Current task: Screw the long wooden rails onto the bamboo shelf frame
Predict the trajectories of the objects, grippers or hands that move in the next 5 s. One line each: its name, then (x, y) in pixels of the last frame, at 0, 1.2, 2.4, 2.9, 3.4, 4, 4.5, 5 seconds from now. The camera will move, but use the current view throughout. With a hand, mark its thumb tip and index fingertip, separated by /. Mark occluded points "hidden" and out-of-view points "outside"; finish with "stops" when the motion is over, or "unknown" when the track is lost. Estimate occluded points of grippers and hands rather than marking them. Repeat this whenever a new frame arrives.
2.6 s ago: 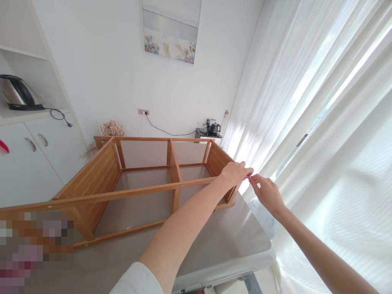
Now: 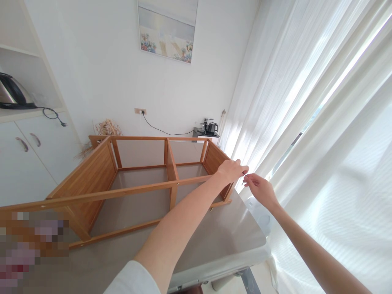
right hand: (246, 178)/(244, 179) (248, 180)/(245, 179) (248, 180)/(245, 179) (250, 180)/(246, 181) (245, 177)/(243, 180) (247, 180)/(245, 180) (255, 182)/(246, 179) (252, 180)/(245, 179)

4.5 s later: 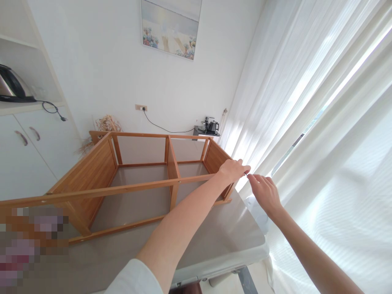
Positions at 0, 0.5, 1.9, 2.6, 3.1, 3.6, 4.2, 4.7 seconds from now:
right hand: (256, 182)/(247, 179) (254, 180)/(246, 178) (247, 180)/(246, 180) (248, 179)/(246, 180) (248, 179)/(246, 180) (251, 178)/(248, 181) (245, 176)/(243, 178) (247, 177)/(246, 179)

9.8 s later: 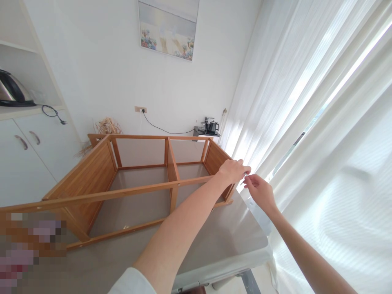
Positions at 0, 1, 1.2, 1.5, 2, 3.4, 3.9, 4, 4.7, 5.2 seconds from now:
right hand: (246, 177)/(245, 180) (249, 180)/(247, 181) (248, 180)/(246, 181) (252, 180)/(248, 181) (250, 180)/(247, 180) (250, 180)/(247, 179) (257, 180)/(249, 177) (258, 181)/(249, 176) (249, 179)/(249, 179) (253, 180)/(250, 182)

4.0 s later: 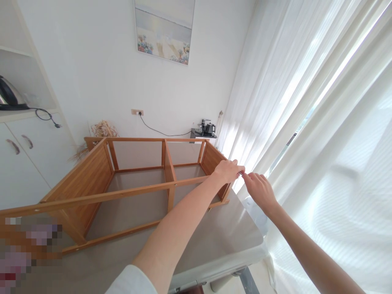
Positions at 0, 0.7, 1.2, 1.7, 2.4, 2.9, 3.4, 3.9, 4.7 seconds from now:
small metal hex key: (241, 174) (242, 175) (241, 175) (246, 178) (241, 175) (241, 175) (228, 214) (222, 221) (211, 213)
left hand: (240, 173)/(242, 173) (240, 173)/(242, 173) (240, 173)/(242, 173) (240, 173)/(244, 171) (239, 174)/(242, 169) (240, 174)/(242, 169) (243, 173)/(240, 172) (210, 249)/(208, 250) (169, 242)/(170, 247)
right hand: (252, 180)/(243, 175) (244, 178)/(244, 179) (247, 179)/(245, 182) (249, 182)/(247, 183) (250, 182)/(245, 185) (245, 179)/(244, 181) (231, 213)/(228, 216) (226, 216)/(222, 216) (210, 211)/(211, 214)

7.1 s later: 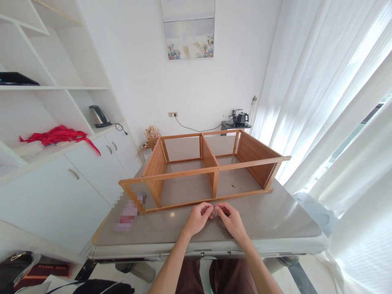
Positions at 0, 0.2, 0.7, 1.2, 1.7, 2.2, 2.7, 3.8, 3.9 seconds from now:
small metal hex key: (214, 208) (215, 207) (213, 209) (213, 209) (219, 208) (269, 201) (272, 200) hidden hidden
left hand: (213, 207)/(215, 210) (213, 207)/(215, 209) (212, 207)/(214, 208) (213, 207)/(215, 209) (219, 204)/(220, 208) (271, 196)/(271, 199) (264, 191)/(260, 184) stops
right hand: (217, 207)/(215, 209) (217, 208)/(215, 209) (217, 207)/(215, 210) (216, 208)/(215, 209) (222, 207)/(218, 207) (270, 199)/(266, 202) (273, 196)/(273, 200) unknown

